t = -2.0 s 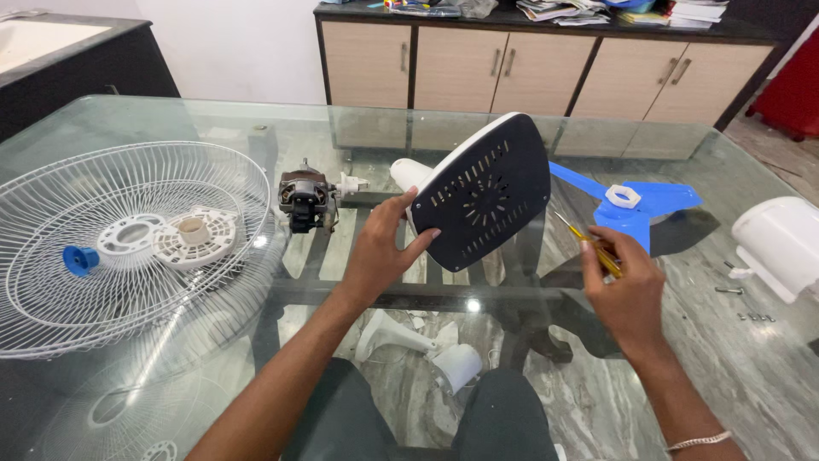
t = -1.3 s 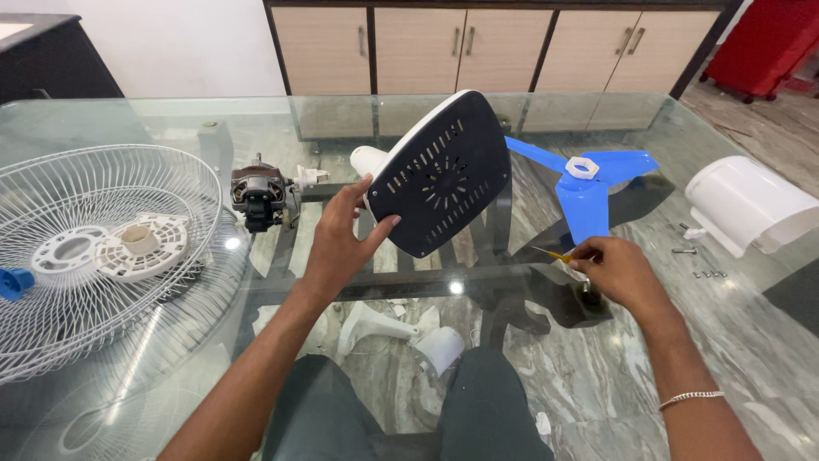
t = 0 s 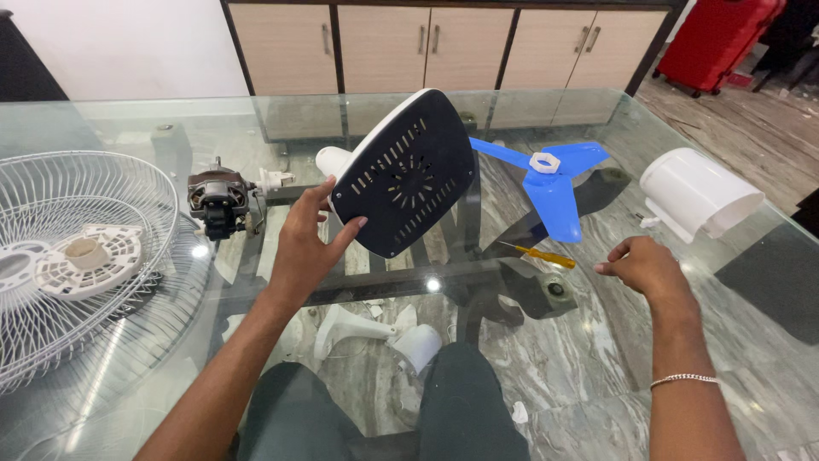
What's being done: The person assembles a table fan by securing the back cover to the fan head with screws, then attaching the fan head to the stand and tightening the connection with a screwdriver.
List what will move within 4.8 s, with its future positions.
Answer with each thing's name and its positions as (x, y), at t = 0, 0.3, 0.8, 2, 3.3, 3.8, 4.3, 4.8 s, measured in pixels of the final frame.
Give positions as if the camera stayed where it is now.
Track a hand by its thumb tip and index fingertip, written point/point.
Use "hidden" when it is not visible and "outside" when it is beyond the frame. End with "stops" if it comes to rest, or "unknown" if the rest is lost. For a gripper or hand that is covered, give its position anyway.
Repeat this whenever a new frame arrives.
white fan base with black vented cover: (404, 173) (402, 173) (402, 176) (361, 172) (378, 177) (374, 182) (384, 179) (385, 178)
small metal screw: (596, 268) (598, 267) (565, 200) (460, 200) (392, 128) (336, 120) (332, 148) (330, 148)
left hand: (362, 223)/(334, 179) (355, 215)/(329, 172) (351, 214)/(331, 178) (338, 213)/(313, 204) (349, 183)/(318, 111) (327, 172)/(304, 128) (340, 189)/(324, 122) (343, 187)/(328, 120)
right hand: (597, 272)/(615, 264) (602, 269)/(605, 263) (564, 209)/(567, 196) (474, 204)/(465, 198) (400, 129)/(395, 124) (349, 127)/(336, 115) (338, 155)/(337, 147) (338, 151)/(335, 141)

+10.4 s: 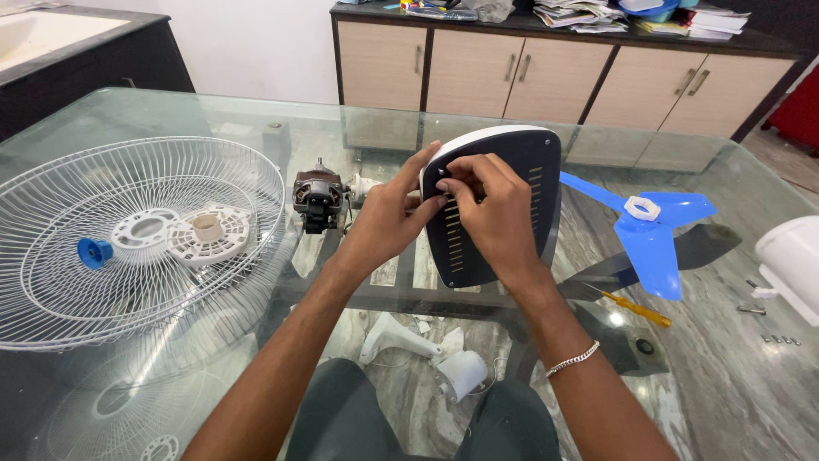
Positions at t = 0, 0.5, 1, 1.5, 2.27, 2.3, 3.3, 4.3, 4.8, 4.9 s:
yellow screwdriver: (636, 309) (636, 309) (636, 309) (630, 307) (537, 248) (530, 244) (476, 190) (486, 196) (468, 186) (466, 186)
right hand: (444, 179)/(450, 170) (519, 151)/(524, 148) (603, 262)/(613, 256) (624, 309)/(625, 298) (532, 244)/(541, 227) (525, 240)/(534, 223) (471, 192)/(478, 176) (469, 196)/(477, 187) (465, 200)/(474, 186) (464, 201)/(471, 186)

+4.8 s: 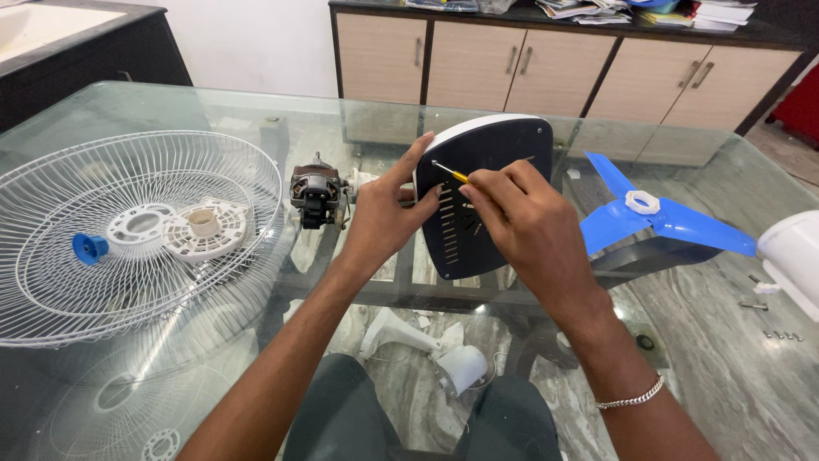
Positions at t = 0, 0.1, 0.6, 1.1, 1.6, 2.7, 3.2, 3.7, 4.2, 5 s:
yellow screwdriver: (465, 179) (464, 179) (471, 185) (478, 196) (491, 182) (477, 183) (466, 180) (464, 179) (464, 193) (487, 185)
right hand: (466, 194)/(474, 181) (464, 196)/(471, 180) (471, 198)/(472, 180) (461, 190)/(472, 188) (480, 181)/(486, 174) (476, 190)/(477, 171) (471, 194)/(472, 175) (471, 196)/(470, 177) (458, 202)/(465, 186) (475, 192)/(482, 169)

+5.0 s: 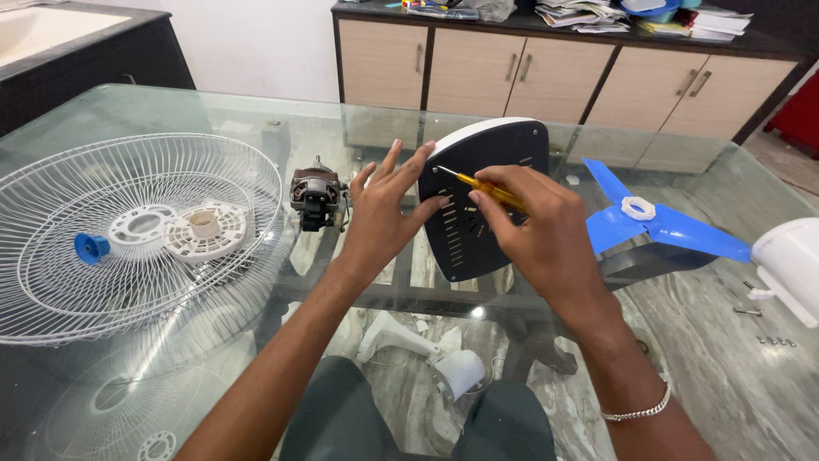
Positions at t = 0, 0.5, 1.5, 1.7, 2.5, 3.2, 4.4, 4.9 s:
yellow screwdriver: (486, 188) (468, 184) (493, 190) (489, 189) (467, 188) (479, 197) stops
right hand: (474, 195)/(482, 172) (471, 196)/(472, 176) (482, 177)/(477, 186) (474, 189)/(478, 178) (466, 199)/(467, 180) (462, 192)/(464, 184) (468, 195)/(473, 175) (467, 196)/(471, 176)

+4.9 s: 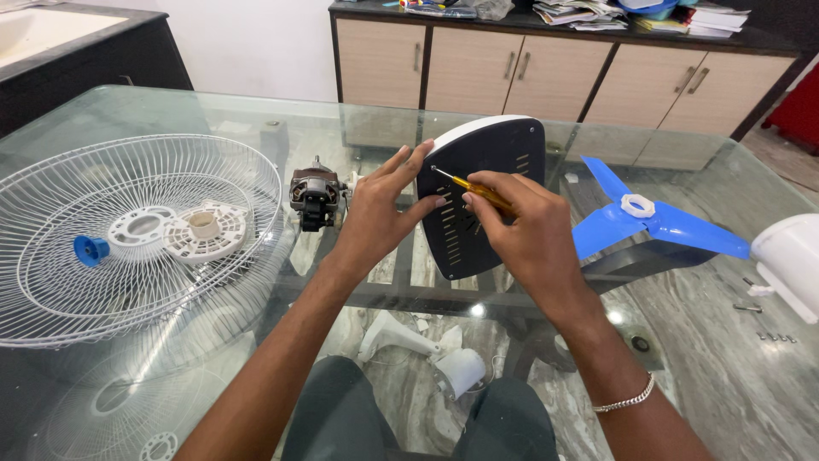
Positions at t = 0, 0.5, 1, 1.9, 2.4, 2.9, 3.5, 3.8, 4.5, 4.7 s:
right hand: (467, 197)/(471, 177) (460, 200)/(463, 188) (486, 181)/(477, 198) (466, 194)/(470, 180) (471, 189)/(471, 180) (493, 174)/(486, 192) (469, 193)/(469, 174) (469, 192)/(468, 172) (478, 183)/(470, 200) (489, 180)/(479, 200)

